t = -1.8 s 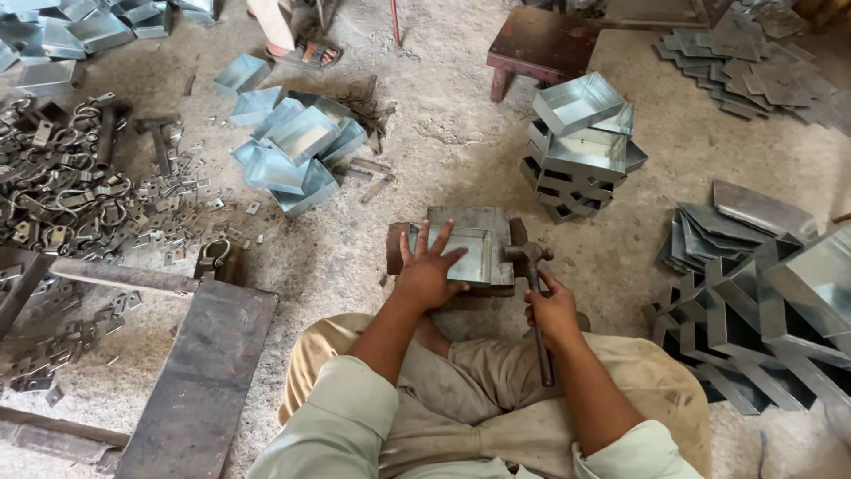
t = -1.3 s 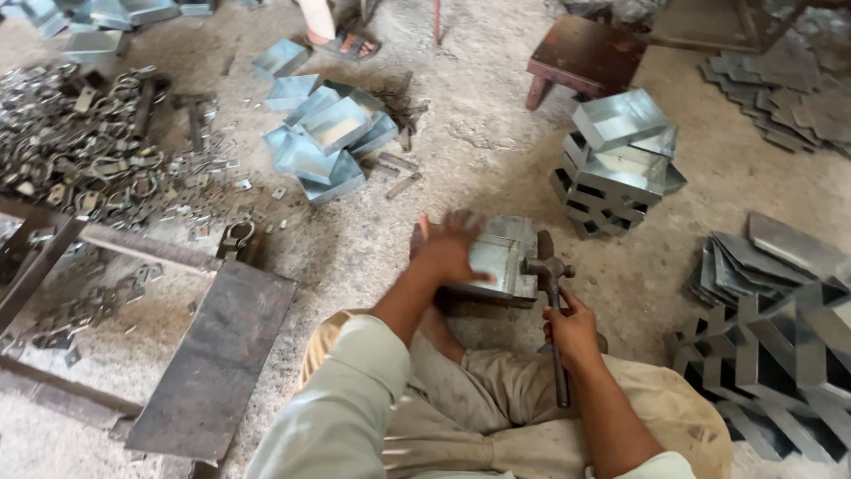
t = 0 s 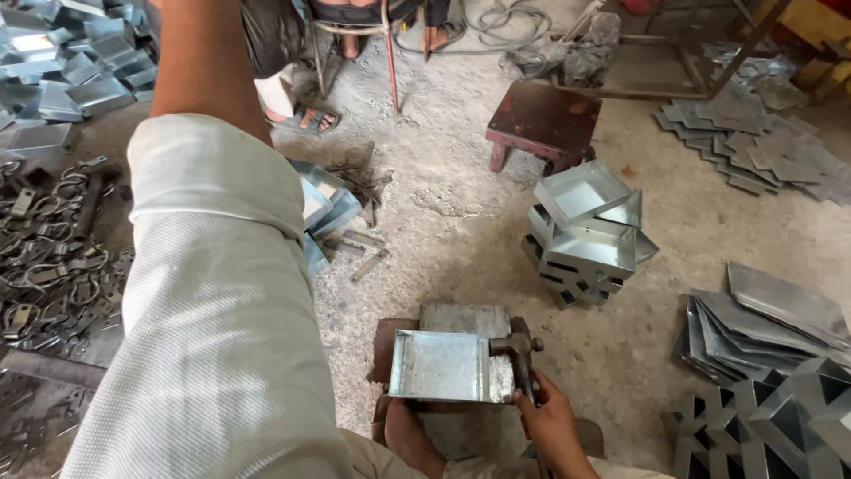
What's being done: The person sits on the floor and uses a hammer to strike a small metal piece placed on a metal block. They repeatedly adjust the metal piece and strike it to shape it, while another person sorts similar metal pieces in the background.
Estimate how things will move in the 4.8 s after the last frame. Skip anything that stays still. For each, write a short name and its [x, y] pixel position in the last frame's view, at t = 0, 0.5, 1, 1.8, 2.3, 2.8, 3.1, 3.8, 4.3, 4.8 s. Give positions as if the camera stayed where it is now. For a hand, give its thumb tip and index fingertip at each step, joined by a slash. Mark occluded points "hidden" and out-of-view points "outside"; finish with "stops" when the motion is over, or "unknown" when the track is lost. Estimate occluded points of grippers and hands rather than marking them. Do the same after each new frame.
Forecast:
ball-peen hammer: [525, 379] [529, 374] [537, 372] [542, 374] [534, 381] [535, 387] [551, 383] [559, 393] [560, 380] [568, 356]
sheet metal tray: [440, 366] [440, 366] [440, 366] [440, 366] [440, 366] [449, 361] [459, 355] [472, 336] [471, 335] [460, 374]
black plastic bag: hidden hidden [76, 290] outside outside stops
right hand: [515, 391]/[528, 364] [513, 387]/[528, 357] [515, 391]/[525, 358] [525, 404]/[538, 371] [522, 408]/[534, 376] [533, 408]/[530, 399] [547, 412]/[554, 391] [556, 453]/[560, 415] [559, 440]/[569, 407] [560, 404]/[573, 378]

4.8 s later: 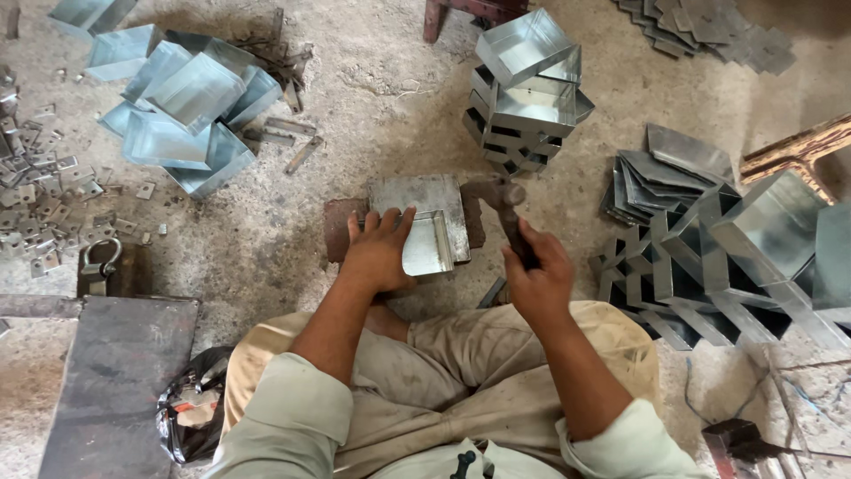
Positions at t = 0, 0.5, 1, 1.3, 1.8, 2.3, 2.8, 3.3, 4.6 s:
ball-peen hammer: [511, 224] [491, 235] [498, 265] [496, 264] [472, 264] [464, 264] stops
sheet metal tray: [415, 243] [400, 256] [400, 256] [404, 250] [373, 233] [156, 77] stops
sheet metal tray: [835, 259] hidden hidden hidden hidden hidden hidden [834, 271] [386, 375]
left hand: [411, 287]/[410, 208] [377, 226]/[325, 170] [383, 248]/[349, 204] [426, 293]/[407, 218] [367, 282]/[359, 201] [336, 225]/[303, 203] [338, 250]/[320, 234] [358, 238]/[339, 224] [384, 288]/[386, 281]
right hand: [506, 249]/[517, 225] [489, 258]/[497, 228] [490, 266]/[490, 251] [488, 267]/[488, 251] [465, 269]/[467, 243] [454, 271]/[464, 245] [557, 240]/[580, 220] [724, 269]/[761, 262] [444, 343]/[433, 338]

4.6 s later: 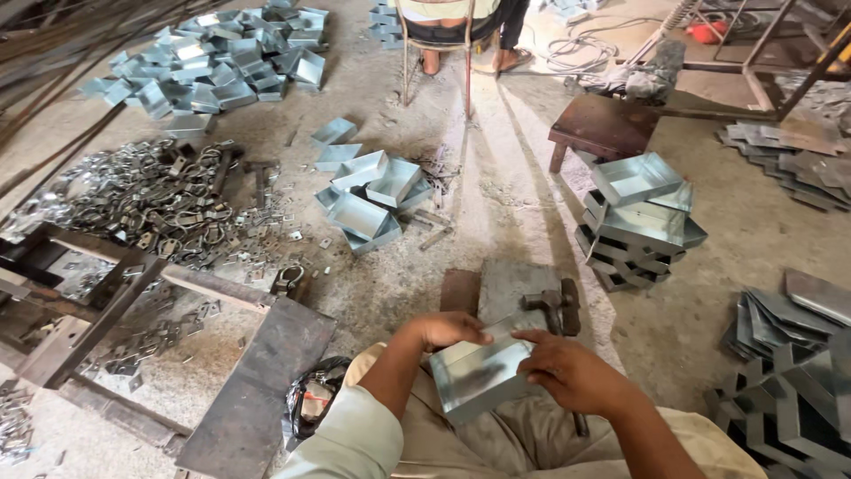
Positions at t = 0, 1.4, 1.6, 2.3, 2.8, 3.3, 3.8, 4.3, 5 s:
ball-peen hammer: [555, 323] [575, 296] [624, 285] [577, 295] [582, 292] [568, 320] [566, 314] [571, 311] [617, 295]
sheet metal tray: [485, 369] [489, 292] [490, 292] [489, 285] [489, 287] [486, 296] [488, 293] [493, 289] [495, 280]
left hand: [488, 332]/[489, 332] [498, 287]/[505, 282] [499, 288]/[506, 283] [500, 284]/[507, 276] [500, 283]/[506, 277] [503, 284]/[494, 267] [513, 296]/[495, 261] [509, 298]/[486, 261] [493, 277]/[505, 266]
right hand: [533, 378]/[524, 370] [588, 318]/[595, 299] [612, 310]/[628, 293] [580, 315]/[586, 295] [584, 317]/[593, 301] [573, 345]/[576, 323] [562, 330]/[573, 317] [568, 333]/[577, 323] [613, 313]/[630, 296]

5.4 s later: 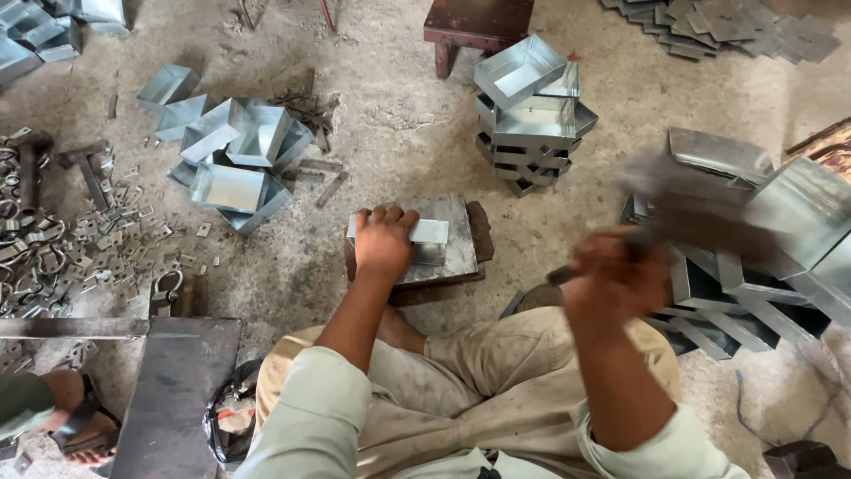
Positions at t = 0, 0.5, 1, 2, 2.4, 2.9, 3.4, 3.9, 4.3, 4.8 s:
ball-peen hammer: [652, 233] [536, 203] [478, 224] [487, 244] [487, 239] [515, 219] [476, 236] [493, 262] [483, 268] [483, 272]
sheet metal tray: [400, 238] [400, 239] [401, 239] [409, 243] [411, 245] [378, 224] [379, 228] [385, 232] [323, 265] [286, 202]
left hand: [403, 232]/[411, 220] [402, 233]/[412, 220] [401, 231]/[411, 218] [431, 257]/[400, 210] [428, 283]/[407, 214] [430, 261]/[367, 194] [431, 262]/[371, 196] [428, 265]/[383, 201] [351, 284]/[336, 223] [379, 258]/[365, 239]
right hand: [596, 242]/[602, 226] [520, 230]/[538, 199] [490, 240]/[495, 215] [496, 265]/[498, 252] [496, 260]/[498, 244] [519, 246]/[534, 214] [484, 262]/[491, 232] [495, 277]/[498, 256] [481, 283]/[488, 250] [478, 289]/[486, 249]

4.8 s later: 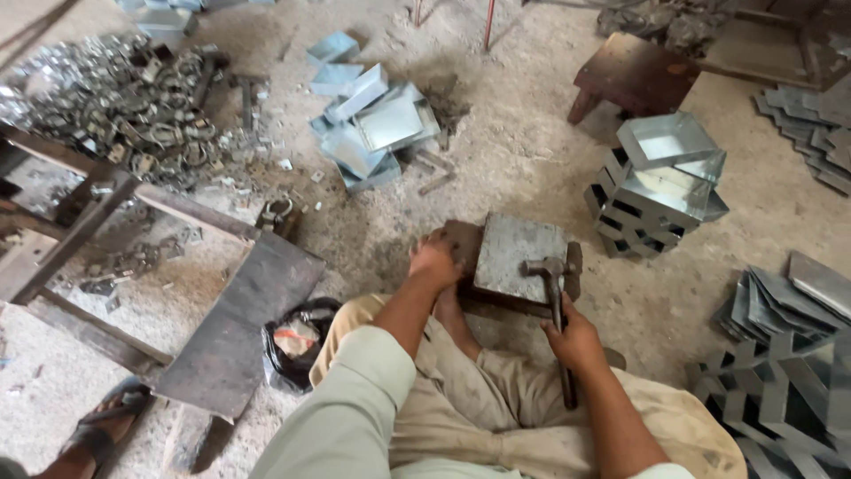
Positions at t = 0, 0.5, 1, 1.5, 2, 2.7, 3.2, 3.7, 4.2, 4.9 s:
ball-peen hammer: [556, 306] [553, 304] [553, 304] [553, 304] [571, 305] [716, 281] [610, 256] [576, 275] [755, 246] [575, 252]
sheet metal tray: outside outside outside [621, 264] [494, 254] [493, 258] [494, 253] [493, 256] [526, 268] [525, 267]
left hand: [463, 256]/[457, 235] [460, 267]/[453, 249] [464, 261]/[459, 245] [479, 250]/[481, 254] [470, 234]/[470, 213] [503, 250]/[511, 245] [503, 247]/[511, 244] [497, 252]/[509, 239] [494, 263]/[490, 236] [494, 258]/[493, 239]
right hand: [544, 321]/[565, 287] [575, 314]/[603, 284] [845, 357]/outside [613, 315]/[596, 300] [560, 315]/[581, 299] [667, 292]/[719, 276] [591, 283]/[614, 251] [578, 296]/[591, 266] [691, 258]/[736, 231] [568, 269]/[591, 239]

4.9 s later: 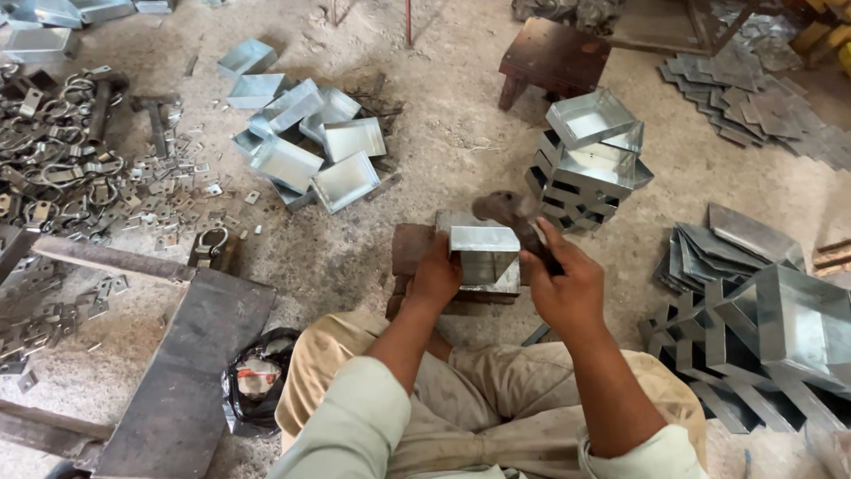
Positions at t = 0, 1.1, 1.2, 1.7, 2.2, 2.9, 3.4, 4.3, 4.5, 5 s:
ball-peen hammer: [528, 236] [518, 268] [518, 269] [521, 270] [689, 254] [552, 257] [539, 267] [573, 303] [555, 312] [544, 291]
sheet metal tray: [484, 257] [456, 253] [452, 254] [456, 257] [465, 232] [469, 230] [468, 247] [490, 310] stops
left hand: [453, 254]/[449, 235] [462, 250]/[456, 224] [463, 253]/[454, 224] [463, 298]/[459, 227] [482, 273]/[441, 208] [484, 272]/[445, 208] [474, 277]/[445, 224] [501, 298]/[487, 315] [494, 295]/[483, 312] [494, 294]/[484, 313]
right hand: [525, 253]/[541, 220] [527, 285]/[536, 265] [525, 287]/[535, 267] [528, 286]/[535, 266] [676, 279]/[680, 262] [558, 275]/[571, 247] [546, 280]/[559, 256] [568, 303]/[574, 274] [553, 312]/[561, 282] [545, 302]/[556, 273]

